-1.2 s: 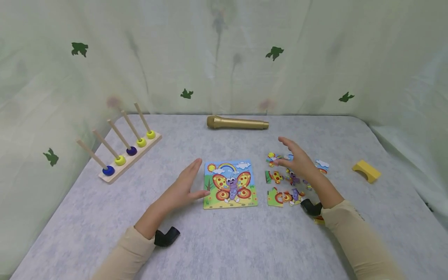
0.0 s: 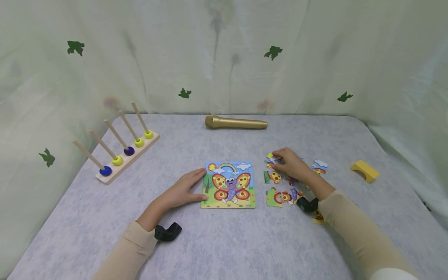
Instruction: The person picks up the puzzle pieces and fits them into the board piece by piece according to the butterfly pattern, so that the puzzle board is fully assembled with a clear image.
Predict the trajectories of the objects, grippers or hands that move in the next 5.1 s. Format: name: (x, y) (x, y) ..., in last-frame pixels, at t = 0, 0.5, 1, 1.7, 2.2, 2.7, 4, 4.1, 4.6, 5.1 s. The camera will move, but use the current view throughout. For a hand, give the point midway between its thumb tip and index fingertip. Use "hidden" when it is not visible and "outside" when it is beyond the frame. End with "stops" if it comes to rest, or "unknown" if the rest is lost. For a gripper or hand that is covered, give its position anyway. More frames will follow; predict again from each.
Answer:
sun puzzle piece: (272, 159) (260, 151) (222, 170) (215, 169) stops
right hand: (265, 159) (252, 152) (217, 169) (214, 173) (210, 170) (210, 169) (289, 150) (289, 152) (288, 158) (289, 157)

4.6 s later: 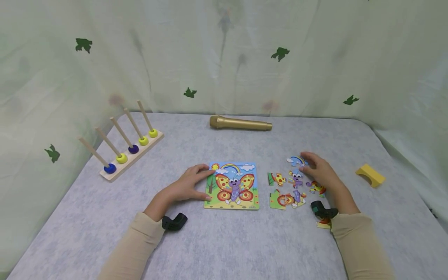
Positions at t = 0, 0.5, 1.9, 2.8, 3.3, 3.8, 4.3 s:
rainbow puzzle piece: (296, 161) (297, 159) (232, 171) (230, 169) stops
right hand: (293, 160) (293, 159) (228, 170) (227, 170) (227, 170) (240, 159) (295, 149)

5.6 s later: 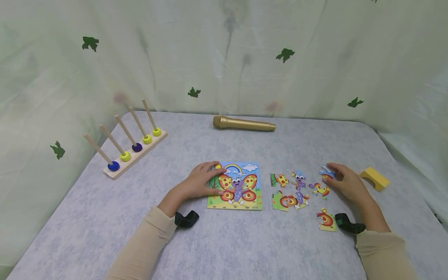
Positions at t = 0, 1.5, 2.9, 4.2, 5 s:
cloud puzzle piece: (328, 173) (253, 169) stops
right hand: (318, 171) (246, 170) (239, 174) (240, 171) (275, 172)

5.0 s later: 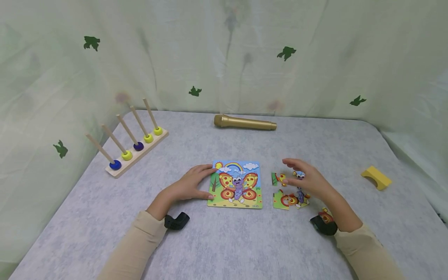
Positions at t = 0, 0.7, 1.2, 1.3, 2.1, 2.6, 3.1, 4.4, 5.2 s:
tree and wing puzzle piece: (279, 179) (280, 179) (278, 173) (275, 171) (227, 181) (222, 181) stops
right hand: (276, 171) (274, 178) (271, 174) (267, 173) (220, 183) (216, 183) (215, 182) (218, 181) (272, 165)

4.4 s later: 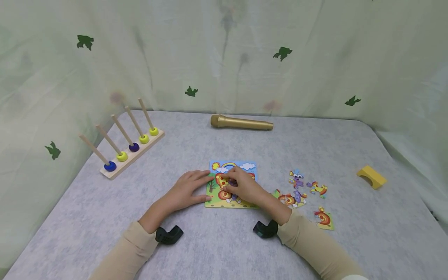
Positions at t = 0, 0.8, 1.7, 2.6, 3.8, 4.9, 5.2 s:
butterfly face puzzle piece: (297, 179) (297, 179) (298, 179) (299, 174) (238, 183) (235, 181) (235, 181)
right hand: (215, 182) (270, 165) (287, 178) (285, 173) (226, 184) stops

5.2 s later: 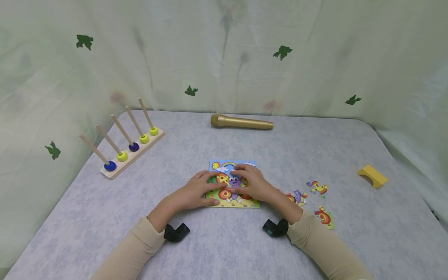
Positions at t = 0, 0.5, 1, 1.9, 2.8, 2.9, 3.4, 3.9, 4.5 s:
yellow spotted wing puzzle piece: (318, 187) (318, 187) (318, 187) (318, 187) (318, 187) (318, 187) (304, 180) (256, 178) (247, 181)
right hand: (224, 181) (225, 181) (235, 174) (305, 176) (304, 185) (304, 185) (291, 179) (246, 179) (234, 183)

